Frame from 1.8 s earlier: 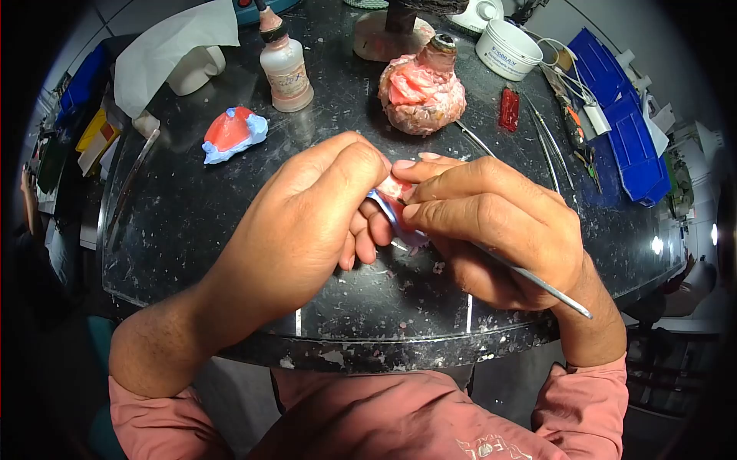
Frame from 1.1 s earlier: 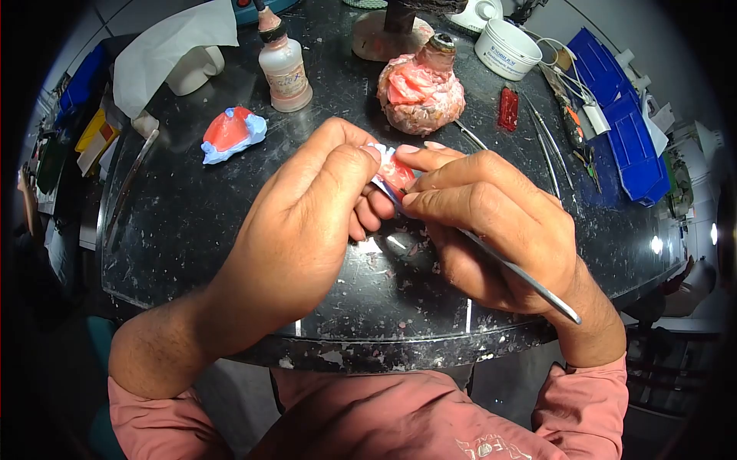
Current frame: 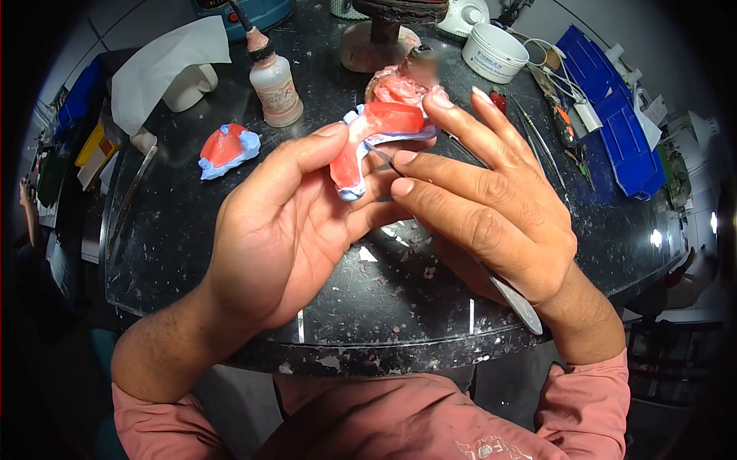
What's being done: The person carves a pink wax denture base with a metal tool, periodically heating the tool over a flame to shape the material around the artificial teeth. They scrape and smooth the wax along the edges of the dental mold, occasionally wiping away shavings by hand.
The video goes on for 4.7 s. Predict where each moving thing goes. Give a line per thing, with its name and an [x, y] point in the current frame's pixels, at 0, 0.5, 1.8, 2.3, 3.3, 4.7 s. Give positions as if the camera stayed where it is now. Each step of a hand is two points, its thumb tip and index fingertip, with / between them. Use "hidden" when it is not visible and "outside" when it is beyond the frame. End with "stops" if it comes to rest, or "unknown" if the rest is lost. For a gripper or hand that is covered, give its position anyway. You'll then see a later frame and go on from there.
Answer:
U-shaped blue dental mold with pink wax: [368, 127] [370, 126] [372, 128] [374, 128] [371, 126] [375, 164]
metal scalpel: [457, 238] [455, 241] [497, 221] [501, 221] [491, 227] [480, 194]
left hand: [319, 126]/[399, 120] [317, 128]/[395, 117] [318, 124]/[385, 111] [314, 131]/[392, 111] [303, 127]/[394, 118] [315, 147]/[392, 117]
right hand: [426, 216]/[406, 189] [432, 212]/[405, 187] [449, 185]/[437, 174] [443, 186]/[433, 174] [442, 191]/[435, 177] [456, 171]/[438, 145]

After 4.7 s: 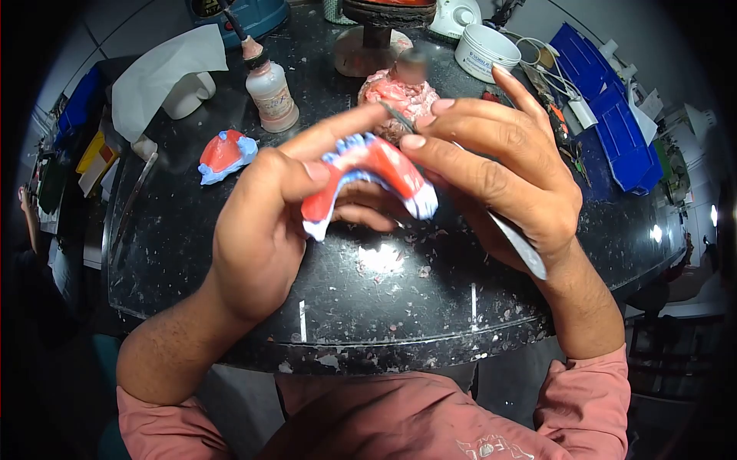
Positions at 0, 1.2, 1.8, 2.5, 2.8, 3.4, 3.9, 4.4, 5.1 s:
U-shaped blue dental mold with pink wax: [366, 164] [362, 142] [366, 141] [363, 122] [361, 123] [363, 124] [359, 123] stops
metal scalpel: [470, 191] [483, 205] [491, 205] [472, 223] [475, 225] [476, 225] [454, 227] [466, 228] [458, 226]
left hand: [307, 150]/[383, 120] [319, 128]/[377, 141] [322, 133]/[371, 131] [303, 124]/[373, 106] [296, 122]/[366, 111] [297, 123]/[371, 111] [293, 122]/[371, 113] stops
right hand: [446, 170]/[427, 145] [433, 182]/[420, 168] [442, 178]/[426, 166] [427, 200]/[416, 176] [432, 202]/[420, 177] [433, 199]/[422, 176] [427, 200]/[404, 179] [432, 204]/[411, 181] [428, 204]/[411, 182]

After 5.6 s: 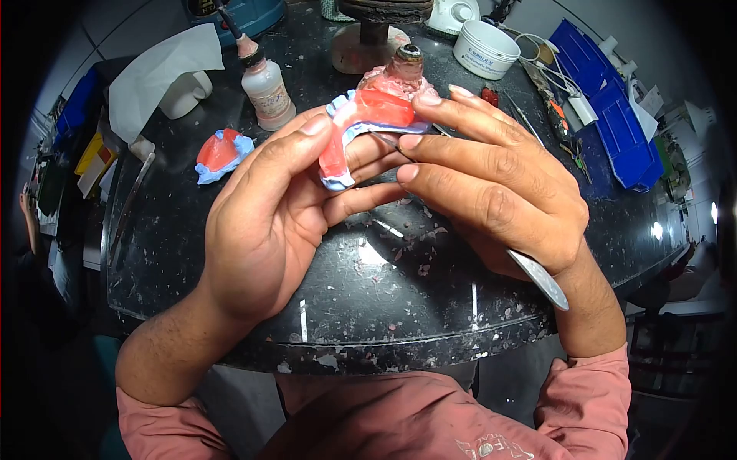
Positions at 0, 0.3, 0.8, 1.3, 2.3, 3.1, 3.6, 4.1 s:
U-shaped blue dental mold with pink wax: [356, 116] [356, 117] [355, 119] [352, 118] [362, 127] [358, 111] [361, 109] [357, 142]
metal scalpel: [474, 219] [472, 221] [464, 222] [452, 223] [499, 200] [508, 195] [520, 205] [609, 124]
left hand: [289, 117]/[371, 107] [288, 117]/[373, 107] [286, 117]/[377, 111] [284, 115]/[366, 110] [297, 128]/[362, 114] [293, 112]/[369, 90] [296, 117]/[363, 92] [304, 131]/[378, 122]
right hand: [430, 197]/[417, 169] [430, 197]/[413, 170] [429, 199]/[411, 177] [428, 206]/[410, 181] [439, 177]/[421, 157] [458, 171]/[430, 145] [479, 190]/[445, 163] [632, 92]/[535, 45]

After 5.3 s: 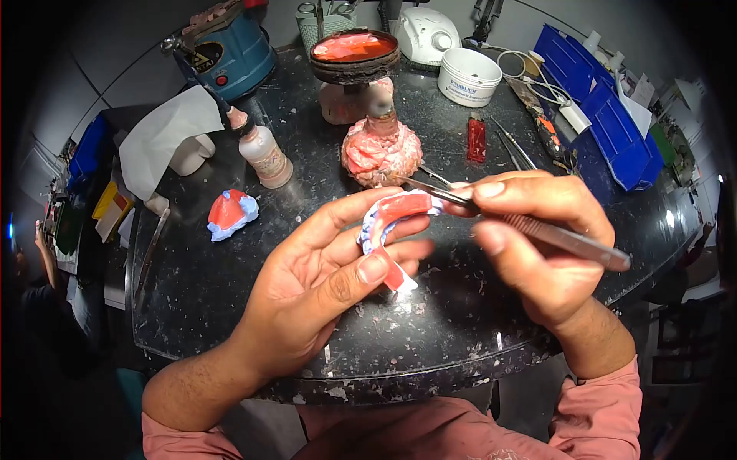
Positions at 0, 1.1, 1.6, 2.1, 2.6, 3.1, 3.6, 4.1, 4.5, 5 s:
U-shaped blue dental mold with pink wax: [381, 228] [387, 252] [386, 254] [386, 255] [385, 256] [384, 257] [384, 257] [383, 255] stops
metal scalpel: [521, 224] [476, 295] [474, 297] [474, 299] stops
left hand: [382, 257]/[387, 189] [427, 296]/[393, 198] unknown
right hand: [478, 237]/[491, 202] [439, 282]/[449, 273] [435, 276]/[437, 277] [435, 273]/[438, 278] [432, 282]/[439, 279] [427, 285]/[438, 277] [424, 291]/[437, 279] [424, 289]/[434, 278] [430, 284]/[437, 281] [421, 286]/[428, 280]

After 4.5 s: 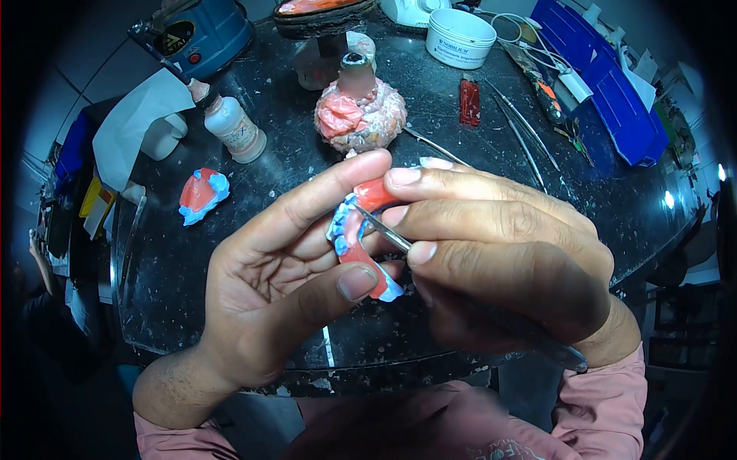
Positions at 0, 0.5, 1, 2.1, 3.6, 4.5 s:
metal scalpel: [471, 287] [468, 291] [483, 271] [476, 286] [476, 296] [472, 300]
left hand: [398, 278]/[361, 161] [378, 262]/[341, 157] [382, 267]/[355, 161] [385, 280]/[364, 173] [385, 282]/[369, 181] unknown
right hand: [417, 265]/[423, 263] [405, 267]/[413, 261] [436, 240]/[440, 226] [420, 264]/[420, 254] [411, 272]/[420, 261] [403, 280]/[416, 260]

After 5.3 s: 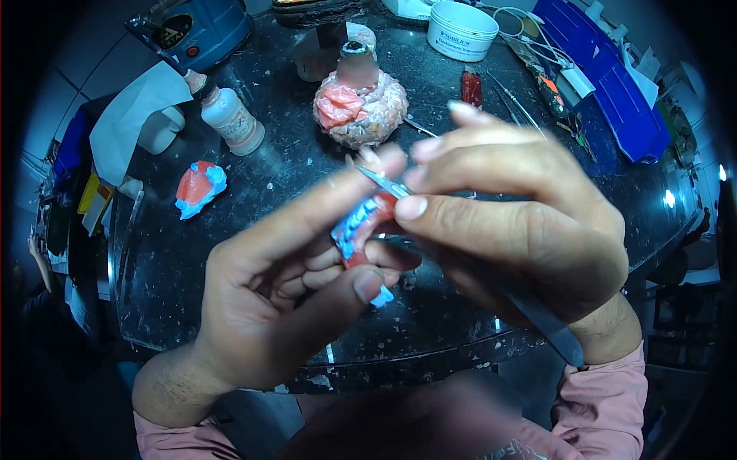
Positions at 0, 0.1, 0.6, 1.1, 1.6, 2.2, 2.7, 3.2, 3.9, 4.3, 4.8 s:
U-shaped blue dental mold with pink wax: [362, 236] [353, 215] [349, 224] [350, 229] stops
metal scalpel: [474, 259] [516, 268] [475, 283] [473, 286] [475, 290] [478, 294] [475, 296] [474, 295] [473, 294] [470, 286] [478, 287]
left hand: [393, 281]/[364, 154] [385, 258]/[339, 133] [388, 266]/[366, 162] [392, 272]/[365, 168] [389, 260]/[360, 165] [389, 260]/[360, 165] [372, 269]/[368, 170] [375, 266]/[370, 171] [375, 265]/[370, 171] [379, 268]/[368, 171] [384, 253]/[353, 151]
right hand: [431, 232]/[428, 220] [435, 242]/[440, 225] [405, 281]/[412, 261] [403, 270]/[410, 259] [411, 271]/[415, 261] [416, 269]/[424, 259] [400, 283]/[412, 269] [402, 285]/[408, 267] [398, 285]/[403, 264] [407, 279]/[419, 255] [404, 277]/[414, 245]

